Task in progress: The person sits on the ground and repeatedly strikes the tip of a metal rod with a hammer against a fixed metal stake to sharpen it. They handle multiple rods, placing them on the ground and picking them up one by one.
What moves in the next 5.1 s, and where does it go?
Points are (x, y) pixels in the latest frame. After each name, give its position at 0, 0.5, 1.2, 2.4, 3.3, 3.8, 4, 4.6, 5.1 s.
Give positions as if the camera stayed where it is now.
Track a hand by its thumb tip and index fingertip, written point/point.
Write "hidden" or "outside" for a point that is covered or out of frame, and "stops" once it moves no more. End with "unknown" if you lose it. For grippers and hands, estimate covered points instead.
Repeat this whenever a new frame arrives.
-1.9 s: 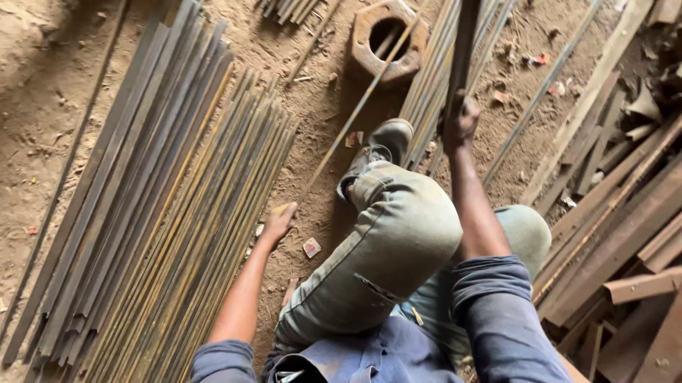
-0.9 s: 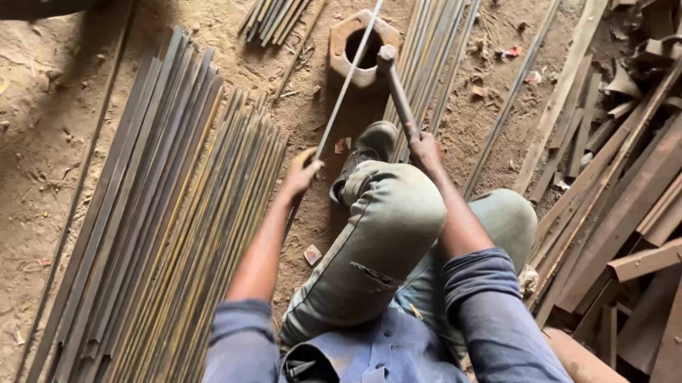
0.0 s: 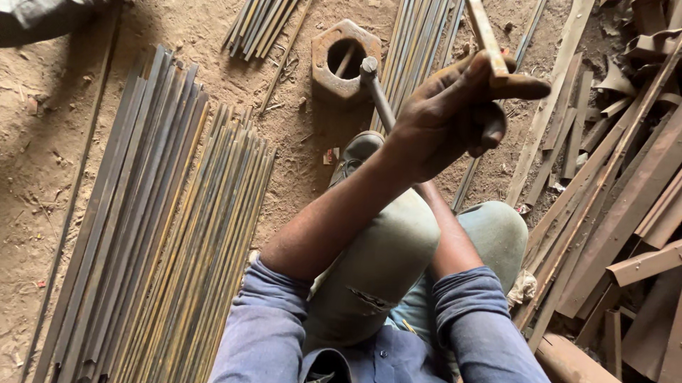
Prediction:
hammer: (379, 101) (384, 105) (393, 110) (384, 108) (385, 101) stops
thin square metal rod: (482, 27) (489, 13) (345, 76) (326, 124) (482, 36) (513, 24) (518, 19) (505, 18) (490, 16)
left hand: (466, 62)/(504, 74) (486, 33)/(522, 76) (322, 146)/(324, 163) (281, 246)/(275, 246) (465, 141)/(494, 103) (508, 82)/(542, 104) (514, 64)/(550, 101) (507, 54)/(543, 105) (497, 31)/(525, 91)
right hand: (394, 139)/(393, 153) (388, 136)/(387, 153) (409, 140)/(398, 161) (393, 158)/(406, 148) (399, 160)/(412, 143) (392, 150)/(405, 138) (392, 150)/(405, 140) (389, 151)/(400, 145) (389, 153)/(399, 150)

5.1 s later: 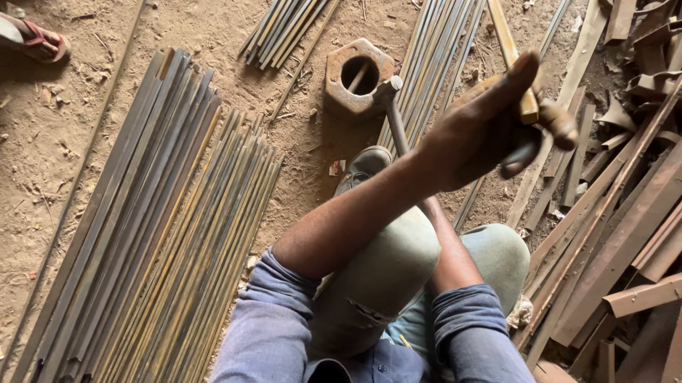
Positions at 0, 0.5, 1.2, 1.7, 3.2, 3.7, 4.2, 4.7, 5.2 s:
hammer: (395, 119) (394, 121) (395, 124) (399, 125) (412, 52) (420, 106) (416, 122) (419, 124) (413, 102)
thin square metal rod: (506, 45) (498, 48) (367, 87) (344, 114) (309, 147) (294, 123) (209, 1) (322, 62) (471, 130)
left hand: (513, 59)/(536, 116) (498, 91)/(511, 119) (352, 128)/(352, 141) (298, 193)/(303, 201) (244, 253)/(246, 250) (261, 207)/(264, 224) outside (334, 59)/(341, 42) (451, 123)/(487, 118)
right hand: (395, 169)/(405, 167) (394, 171)/(402, 171) (393, 175)/(402, 177) (389, 173)/(397, 174) (404, 97)/(421, 91) (418, 157)/(424, 149) (417, 167)/(425, 159) (418, 171)/(429, 163) (414, 156)/(421, 138)

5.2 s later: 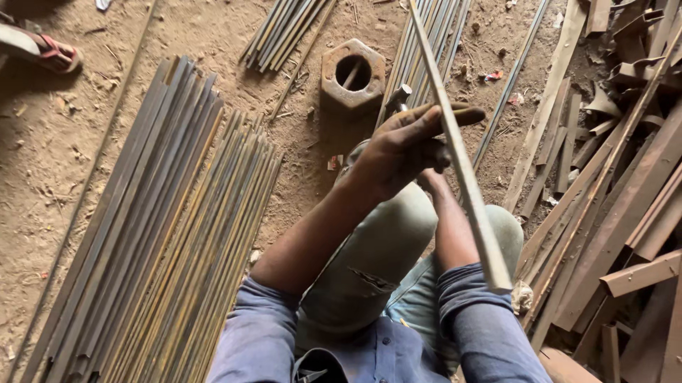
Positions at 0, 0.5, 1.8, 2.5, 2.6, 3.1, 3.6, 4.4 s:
hammer: (401, 103) (398, 108) (424, 69) (435, 38) (437, 36) (405, 111) (398, 126) (392, 119)
thin square metal rod: (448, 117) (446, 104) (312, 145) (302, 169) (302, 170) (323, 132) (352, 93) (464, 41)
left hand: (428, 112)/(461, 106) (429, 73)/(448, 110) (248, 268)/(248, 283) (237, 295)/(233, 316) (237, 292)/(232, 315) (267, 250)/(264, 276) (336, 143)/(347, 148) (457, 68)/(487, 99)
right hand: (404, 154)/(410, 137) (406, 149)/(415, 132) (396, 112)/(413, 113) (404, 49)/(415, 47) (400, 41)/(408, 39) (405, 161)/(412, 153) (403, 175)/(412, 167) (378, 165)/(386, 159)

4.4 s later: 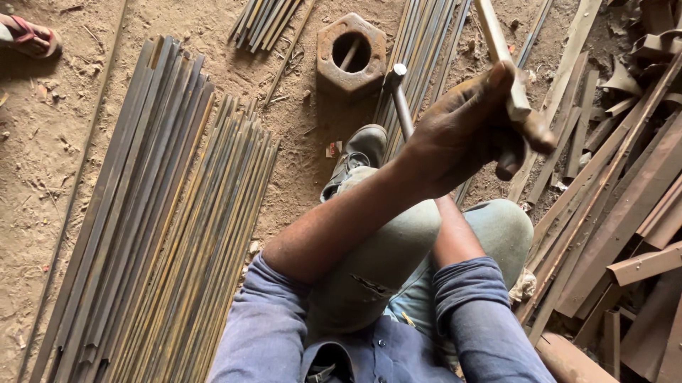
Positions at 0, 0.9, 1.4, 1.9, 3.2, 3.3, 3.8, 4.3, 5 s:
hammer: (402, 104) (414, 115) (455, 57) (405, 103) (410, 143) (410, 143) (410, 143) (410, 143) (404, 134)
thin square metal rod: (497, 43) (359, 85) (365, 66) (372, 52) (508, 99) (510, 98) (522, 115) (523, 111) (512, 103)
left hand: (486, 75)/(519, 112) (325, 164)/(330, 186) (349, 123)/(345, 132) (349, 113)/(345, 119) (343, 139)/(341, 136) (329, 146)/(329, 146) (268, 216)/(267, 215) (219, 194)/(214, 178) (282, 111)/(278, 106)
right hand: (386, 154)/(395, 148) (401, 151)/(407, 153) (434, 112)/(428, 107) (410, 143)/(408, 150) (463, 155)/(448, 169) (465, 158)/(451, 171) (481, 160)/(481, 162) (481, 150)/(491, 146) (387, 191)/(391, 172)

